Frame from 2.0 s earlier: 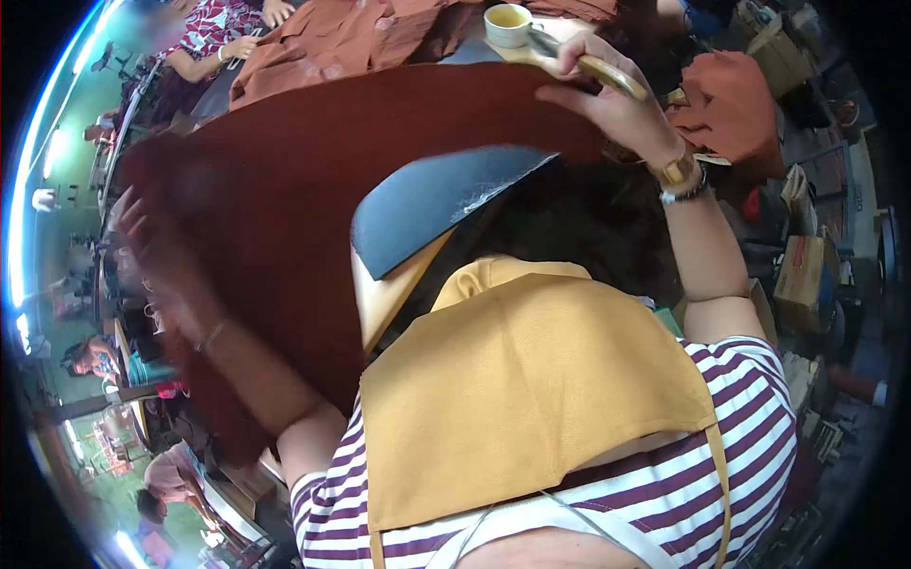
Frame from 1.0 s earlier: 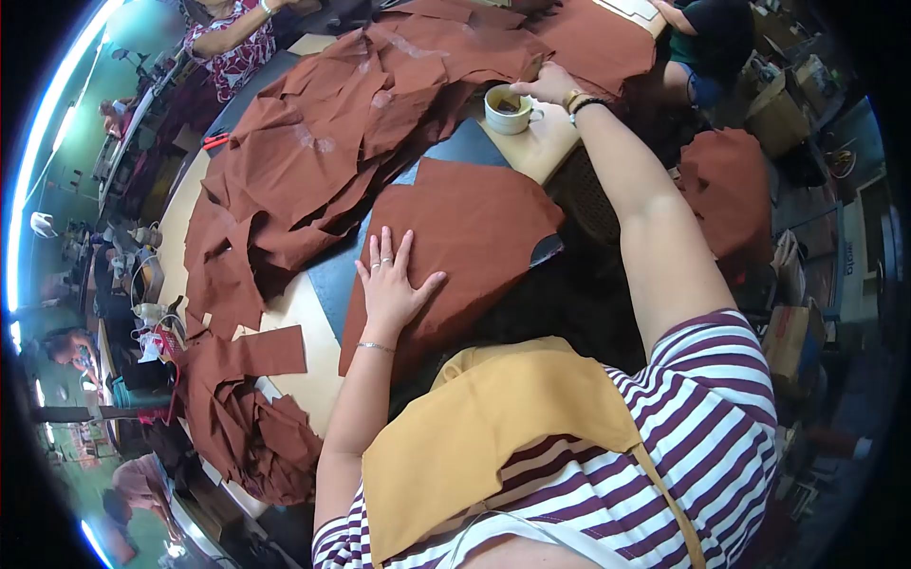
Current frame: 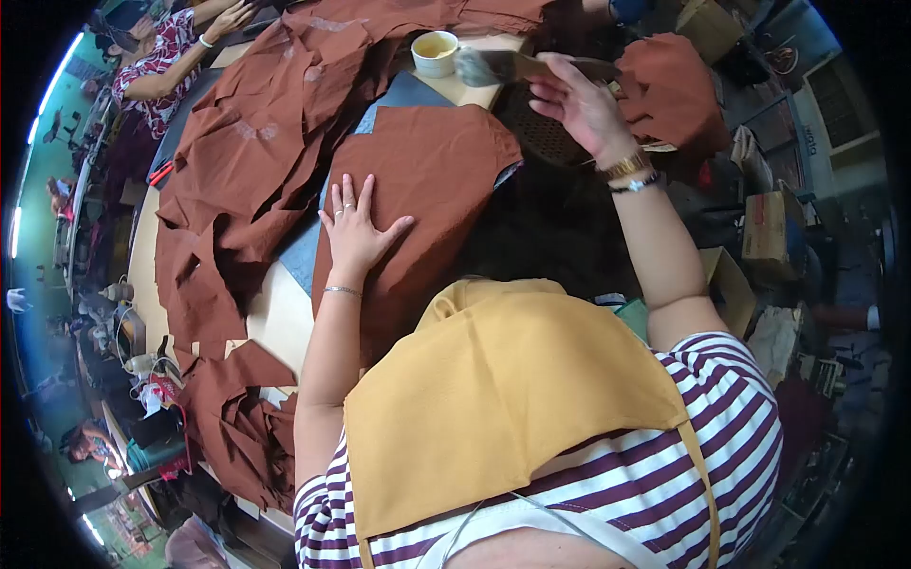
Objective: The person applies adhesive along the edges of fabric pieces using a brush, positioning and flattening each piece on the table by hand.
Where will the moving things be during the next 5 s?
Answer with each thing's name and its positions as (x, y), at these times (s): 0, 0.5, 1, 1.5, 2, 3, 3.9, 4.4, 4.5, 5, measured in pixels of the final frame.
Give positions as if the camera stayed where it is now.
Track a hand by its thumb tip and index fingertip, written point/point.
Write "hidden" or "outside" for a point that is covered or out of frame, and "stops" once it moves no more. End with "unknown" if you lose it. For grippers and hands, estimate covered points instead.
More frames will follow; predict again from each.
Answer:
wooden-handled glue brush: (530, 67) (527, 166) (564, 154) (524, 168) (526, 169) (503, 200) (458, 235) (445, 254) (459, 244) (411, 271)
right hand: (560, 63)/(539, 58) (526, 170)/(527, 161) (553, 158)/(558, 151) (517, 179)/(518, 171) (522, 178)/(520, 169) (496, 206)/(495, 197) (454, 242)/(455, 231) (443, 259)/(441, 251) (453, 253)/(451, 244) (411, 281)/(409, 270)

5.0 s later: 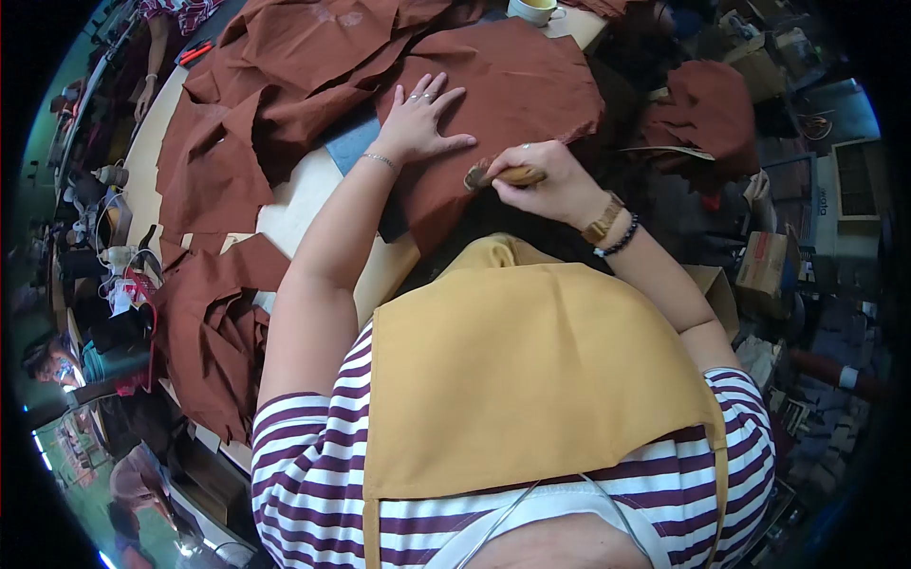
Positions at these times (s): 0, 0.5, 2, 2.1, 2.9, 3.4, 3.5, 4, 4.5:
wooden-handled glue brush: (505, 175) (500, 174) (633, 105) (626, 96) (583, 67) (629, 71) (629, 70) (546, 76) (615, 72)
rust-brown fabric piece: (491, 107) (495, 106) (277, 95) (272, 101) hidden hidden hidden hidden hidden
rust-brown fabric piece: hidden hidden (186, 326) (186, 326) (192, 371) (196, 355) (199, 355) (218, 315) (399, 168)
left hand: (471, 145)/(459, 88) (472, 126)/(459, 75) (219, 131)/(209, 146) (225, 132)/(211, 150) (212, 306)/(208, 296) (291, 289)/(250, 264) (293, 278)/(260, 266) (352, 119)/(342, 121) (350, 187)/(308, 172)
right hand: (503, 185)/(502, 174) (497, 183)/(493, 171) (636, 105)/(631, 96) (628, 97)/(623, 89) (587, 67)/(576, 52) (619, 68)/(604, 58) (620, 67)/(606, 58) (502, 148)/(537, 97) (584, 82)/(605, 73)

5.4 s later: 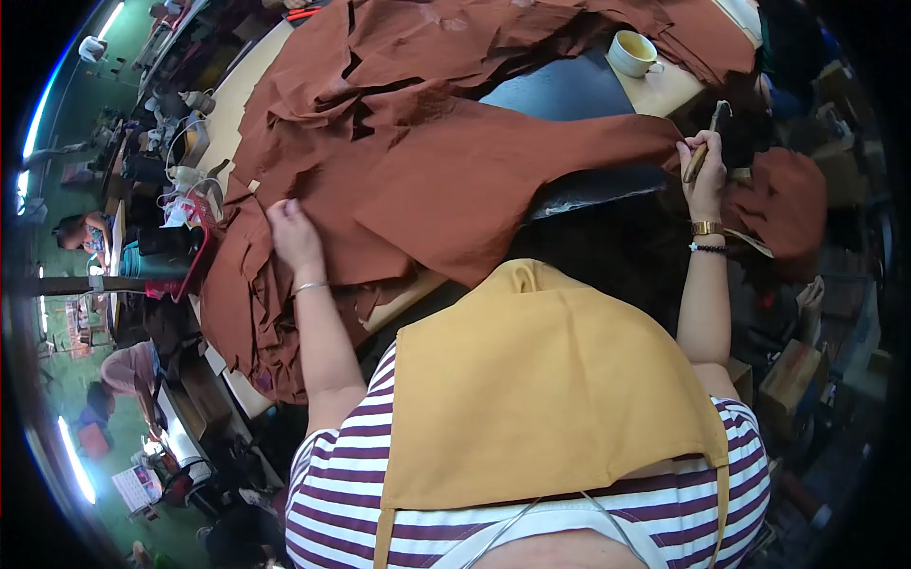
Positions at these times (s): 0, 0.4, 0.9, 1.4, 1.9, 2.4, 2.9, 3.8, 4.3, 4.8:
wooden-handled glue brush: (705, 142) (707, 145) (709, 155) (709, 162) (732, 166) (804, 202) (739, 164) (687, 203) (694, 199) (663, 194)
rust-brown fabric piece: (463, 178) (481, 170) (519, 174) (516, 180) (549, 178) (621, 190) (577, 160) (572, 161) (568, 162) (561, 166)
rust-brown fabric piece: (342, 235) (260, 257) (267, 234) stops
left hand: (292, 197)/(287, 200) (185, 223)/(162, 224) (440, 168)/(436, 153) (383, 266)/(385, 258) (467, 162)/(450, 146) (389, 211)/(354, 170) (544, 194)/(531, 147) unknown
right hand: (681, 141)/(695, 137) (683, 145)/(698, 142) (689, 153)/(702, 149) (691, 160)/(703, 156) (713, 159)/(724, 157) (775, 192)/(789, 194) (720, 159)/(731, 157) (678, 202)/(682, 191) (689, 200)/(692, 193) (657, 198)/(657, 190)

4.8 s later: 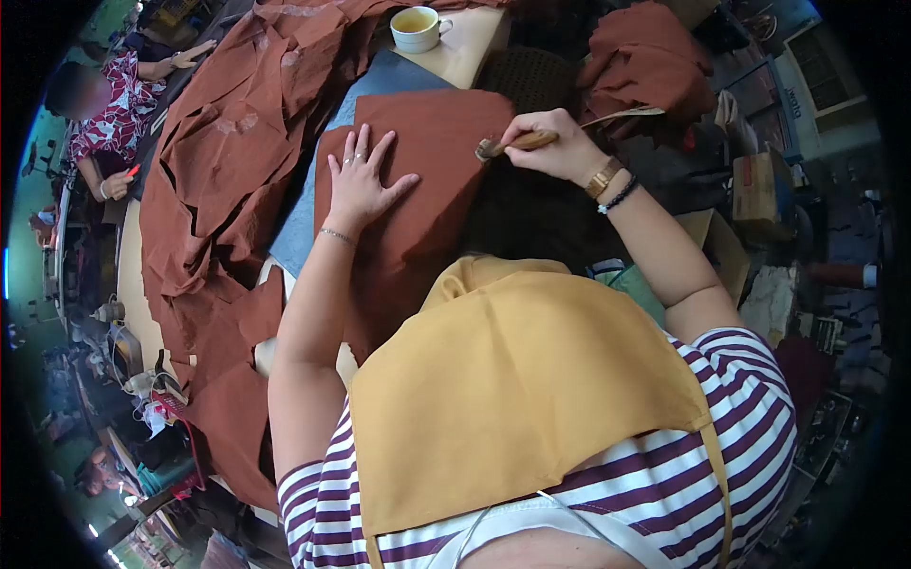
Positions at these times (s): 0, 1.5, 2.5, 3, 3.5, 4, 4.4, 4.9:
wooden-handled glue brush: (520, 142) (502, 153) (467, 199) (475, 213) (428, 244) (431, 245) (433, 253) (462, 218)
rust-brown fabric piece: (410, 185) (395, 170) hidden hidden hidden (385, 174) (387, 173) (402, 148)
left hand: (415, 180)/(389, 134) (392, 205)/(365, 158) unknown
right hand: (515, 151)/(511, 143) (499, 160)/(495, 150) (464, 209)/(461, 198) (471, 218)/(465, 210) (426, 254)/(418, 244) (433, 252)/(427, 245) (435, 260)/(426, 253) (460, 230)/(451, 222)

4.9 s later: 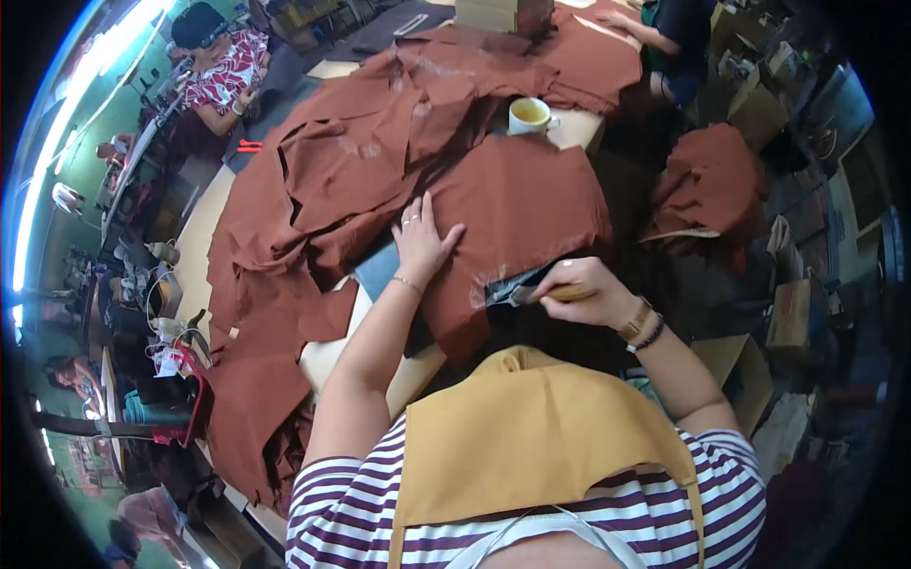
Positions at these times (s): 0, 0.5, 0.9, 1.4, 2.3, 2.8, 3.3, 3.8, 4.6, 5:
wooden-handled glue brush: (552, 293) (704, 243) (725, 252) (685, 217) (576, 208) (575, 201) (521, 188) (549, 198) (634, 212) (643, 156)
rust-brown fabric piece: (510, 220) (545, 178) (475, 12) (481, 57) stops
rust-brown fabric piece: (259, 367) (259, 367) (259, 367) (259, 367) (254, 427) (368, 338) (369, 324) (398, 313) (386, 294) (535, 235)
left hand: (461, 228)/(424, 193) (482, 73)/(486, 79) outside/(367, 2) (498, 212)/(497, 189) (325, 311)/(324, 309) (343, 287)/(325, 275) (313, 324)/(274, 323) (348, 314)/(334, 313) (131, 289)/(128, 283) (496, 272)/(461, 231)
right hand: (547, 302)/(542, 294) (696, 242)/(695, 236) (719, 250)/(719, 246) (683, 214)/(680, 207) (565, 214)/(554, 211) (547, 218)/(561, 203) (513, 213)/(515, 197) (539, 219)/(543, 206) (593, 237)/(618, 211) (633, 163)/(634, 153)

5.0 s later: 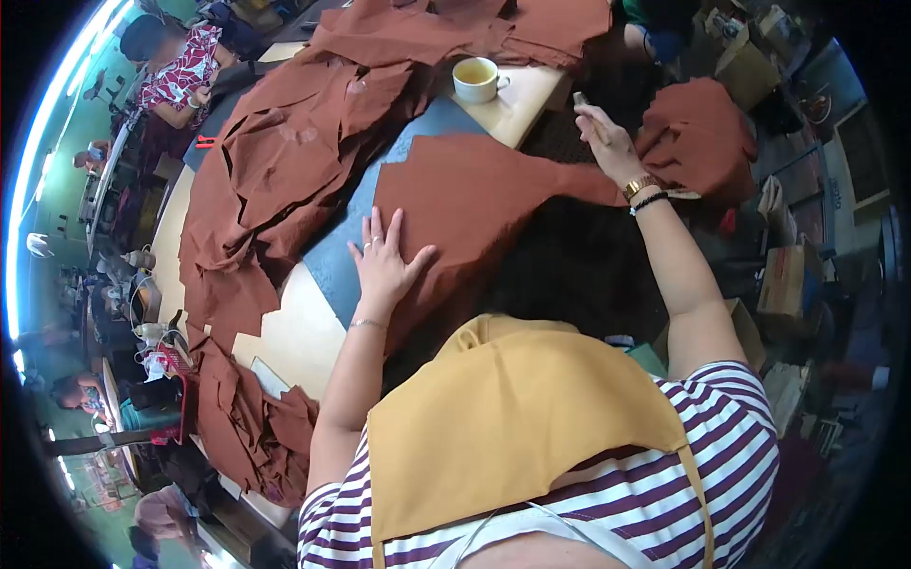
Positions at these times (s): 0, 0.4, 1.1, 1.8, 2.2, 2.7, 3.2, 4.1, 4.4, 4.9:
wooden-handled glue brush: (588, 114) (493, 50) (506, 49) (575, 187) (569, 209) (531, 215) (567, 212) (509, 247) (508, 236) (494, 262)
rust-brown fabric piece: (448, 213) (437, 206) (433, 216) (430, 226) (426, 235) (420, 237) (434, 216) (424, 215) (409, 216) hidden
right hand: (575, 122)/(577, 111) (482, 59)/(487, 56) (499, 51)/(501, 46) (567, 188)/(568, 180) (568, 209)/(571, 201) (530, 217)/(530, 209) (559, 217)/(557, 208) (503, 253)/(501, 242) (503, 239)/(500, 231) (489, 268)/(490, 258)

